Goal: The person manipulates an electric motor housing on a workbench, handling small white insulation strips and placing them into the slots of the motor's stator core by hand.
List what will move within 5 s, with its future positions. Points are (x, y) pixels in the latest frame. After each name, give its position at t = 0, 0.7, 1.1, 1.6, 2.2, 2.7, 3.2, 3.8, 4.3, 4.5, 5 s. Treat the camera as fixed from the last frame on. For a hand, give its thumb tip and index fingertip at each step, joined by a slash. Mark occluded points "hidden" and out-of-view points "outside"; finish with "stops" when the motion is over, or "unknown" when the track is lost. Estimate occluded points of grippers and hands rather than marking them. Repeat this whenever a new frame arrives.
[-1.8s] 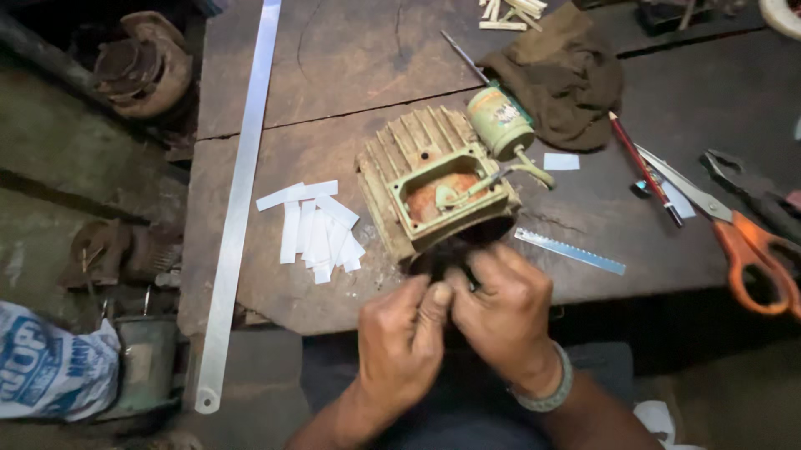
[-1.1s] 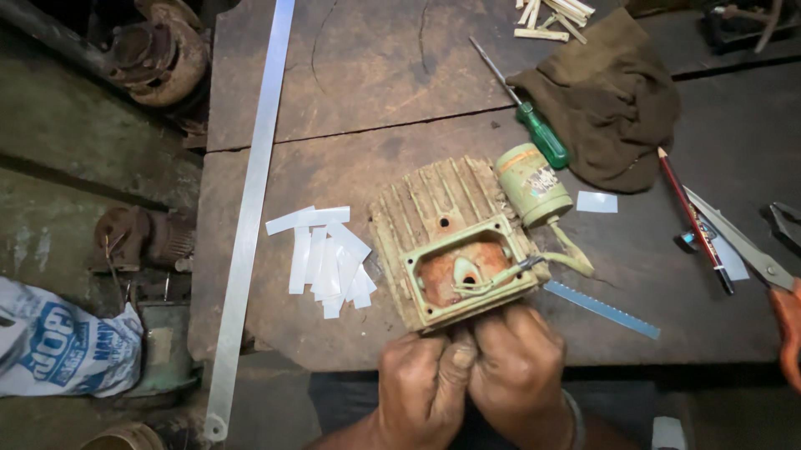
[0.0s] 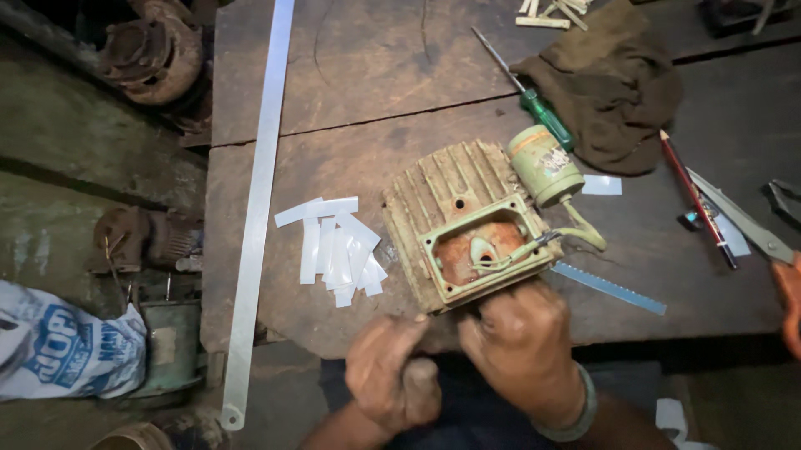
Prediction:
green finned electric motor housing: (469, 225) (468, 223) (460, 225) (445, 220) (455, 223) (445, 223) (446, 225) (441, 223) (446, 221) (448, 219) (460, 225)
left hand: (434, 363)/(423, 319) (415, 342)/(409, 309) (410, 344)/(402, 310) (393, 343)/(375, 311) (456, 350)/(445, 330) (448, 325)/(449, 324) (445, 326)/(442, 333) (440, 328)/(442, 333) (441, 326)/(441, 330) (442, 321)/(443, 327) (317, 183)/(317, 164)
right hand: (467, 317)/(491, 322) (471, 317)/(486, 311) (469, 308)/(481, 313) (468, 310)/(493, 319) (474, 311)/(479, 307) (466, 308)/(475, 306) (462, 307)/(478, 309) (468, 301)/(489, 313) (469, 302)/(491, 310) (471, 301)/(494, 310) (477, 314)/(498, 316)

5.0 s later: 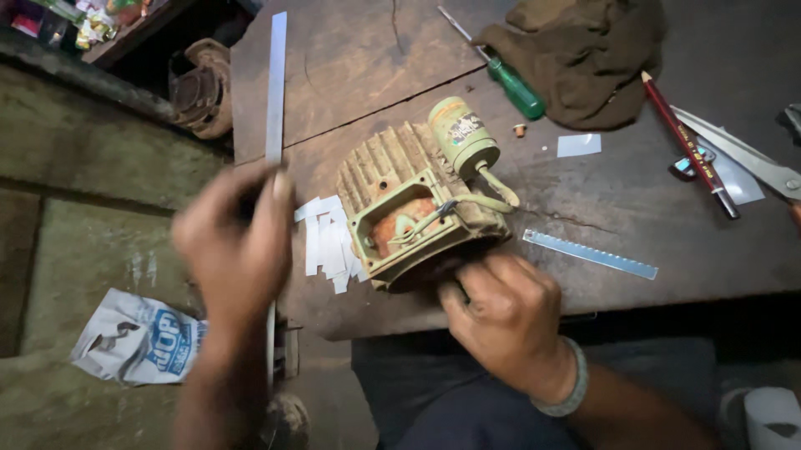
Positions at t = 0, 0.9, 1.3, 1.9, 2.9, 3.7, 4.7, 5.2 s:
green finned electric motor housing: (418, 205) (413, 206) (416, 204) (426, 207) (411, 246) stops
small white insulation strip: hidden hidden hidden hidden hidden hidden (429, 437) outside
left hand: (280, 186)/(281, 171) (393, 170)/(405, 149) (385, 176)/(402, 164) (392, 175)/(400, 165) (322, 316)/(315, 307) (333, 328)/(322, 320) outside outside
right hand: (449, 287)/(466, 287) (449, 278)/(475, 288) (454, 279)/(474, 288) (459, 282)/(476, 289) outside outside (455, 421)/(452, 390) outside

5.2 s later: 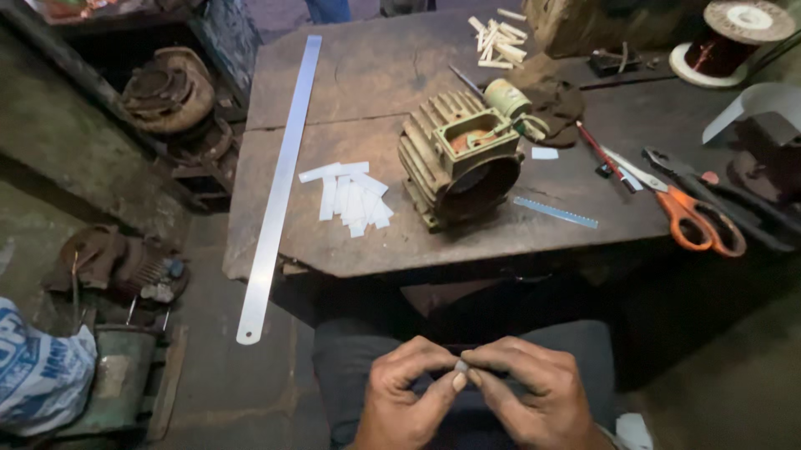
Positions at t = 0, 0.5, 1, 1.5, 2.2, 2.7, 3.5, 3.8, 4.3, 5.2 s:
small white insulation strip: (462, 366) (466, 381) hidden hidden hidden hidden outside outside (465, 439) outside
left hand: (460, 377)/(461, 365) (460, 386)/(460, 381) (461, 383)/(463, 379) (459, 385)/(458, 379) (466, 398)/(463, 392) (462, 406)/(460, 404) (462, 436)/(464, 430) (458, 441)/(462, 440) (459, 431)/(450, 433) (463, 432)/(463, 442)
right hand: (478, 376)/(471, 354) (482, 394)/(477, 372) (480, 392)/(481, 368) (474, 391)/(473, 371) (479, 400)/(477, 383) (474, 416)/(476, 393) (481, 447)/(470, 429) outside/(466, 436) (473, 439)/(473, 426) (482, 435)/(475, 442)

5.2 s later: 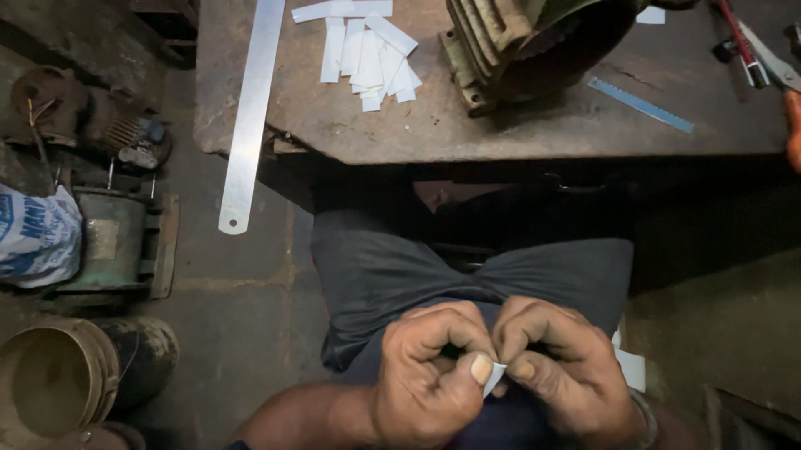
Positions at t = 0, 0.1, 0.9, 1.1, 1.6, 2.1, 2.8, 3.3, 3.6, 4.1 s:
small white insulation strip: (493, 378) (493, 374) (468, 297) (481, 286) (510, 310) (511, 308) (499, 324) hidden hidden hidden
left hand: (494, 361)/(491, 370) (495, 359)/(487, 366) (448, 304)/(451, 300) (439, 291)/(436, 273) (505, 319)/(501, 311) (507, 314)/(504, 313) (490, 331)/(490, 331) (487, 343)/(485, 345) (490, 361)/(488, 364) (493, 360)/(484, 369)
right hand: (515, 363)/(501, 365) (514, 358)/(501, 363) (490, 317)/(488, 303) (524, 301)/(518, 279) (521, 317)/(521, 294) (516, 315)/(524, 297) (502, 336)/(520, 318) (484, 358)/(502, 341) (500, 388)/(499, 357) (503, 370)/(511, 357)

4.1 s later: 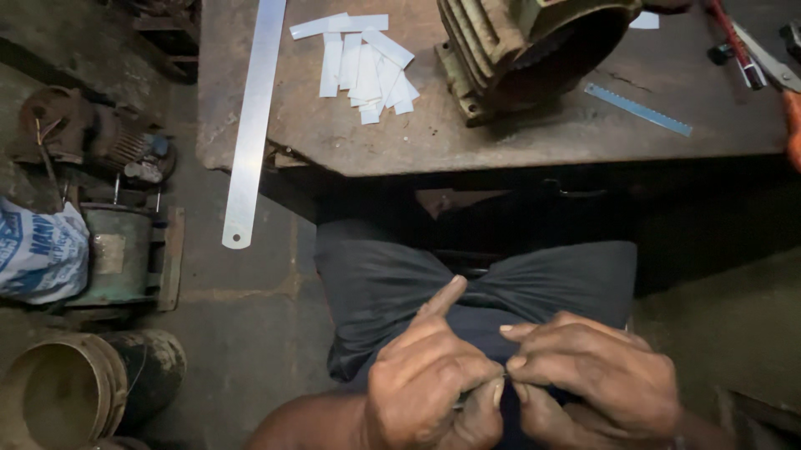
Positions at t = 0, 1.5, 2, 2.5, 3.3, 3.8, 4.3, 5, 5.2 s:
small white insulation strip: hidden (491, 367) (508, 370) (513, 392) (518, 257) (584, 131) (572, 113) (571, 107) (564, 106)
short blue hacksaw blade: (638, 109) (638, 109) (638, 109) (638, 109) (638, 109) (623, 101) (626, 120) (598, 105) (588, 105)
left hand: (500, 367)/(491, 377) (488, 358)/(478, 367) (521, 359)/(503, 370) (523, 362)/(507, 374) (515, 250)/(503, 256) (571, 152)/(574, 140) (576, 143)/(568, 119) (588, 138)/(569, 104) (590, 143)/(581, 107)
right hand: (511, 378)/(518, 364) (500, 397)/(498, 370) (503, 363)/(512, 360) (527, 379)/(523, 380) (628, 193)/(636, 174) (614, 107)/(629, 95) (640, 137)/(633, 114) (609, 121)/(598, 94) (606, 121)/(596, 93)

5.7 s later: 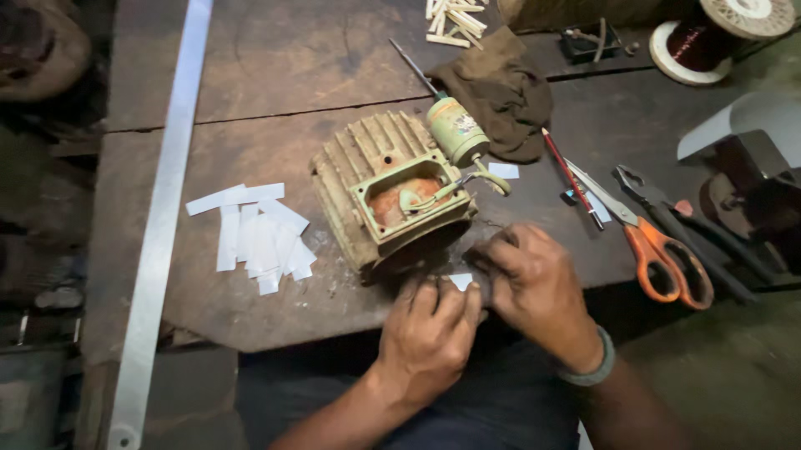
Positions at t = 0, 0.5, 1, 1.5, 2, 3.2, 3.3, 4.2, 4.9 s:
small white insulation strip: (459, 281) (458, 277) (456, 276) (461, 278) (462, 293) (462, 274) (466, 275) (458, 265) (458, 265)
short blue hacksaw blade: hidden hidden hidden hidden hidden (508, 273) (510, 276) hidden (489, 254)
left hand: (472, 319)/(473, 282) (479, 308)/(465, 278) (475, 306)/(460, 277) (478, 315)/(466, 278) (474, 314)/(464, 293) (479, 329)/(462, 291) (493, 330)/(471, 284) (488, 307)/(483, 272) (480, 292)/(481, 270)
right hand: (494, 265)/(476, 247) (499, 276)/(483, 259) (505, 291)/(482, 270) (500, 285)/(488, 268) (541, 281)/(544, 269) (521, 283)/(515, 259) (521, 284)/(514, 262) (511, 277)/(497, 256) (505, 259)/(500, 241)

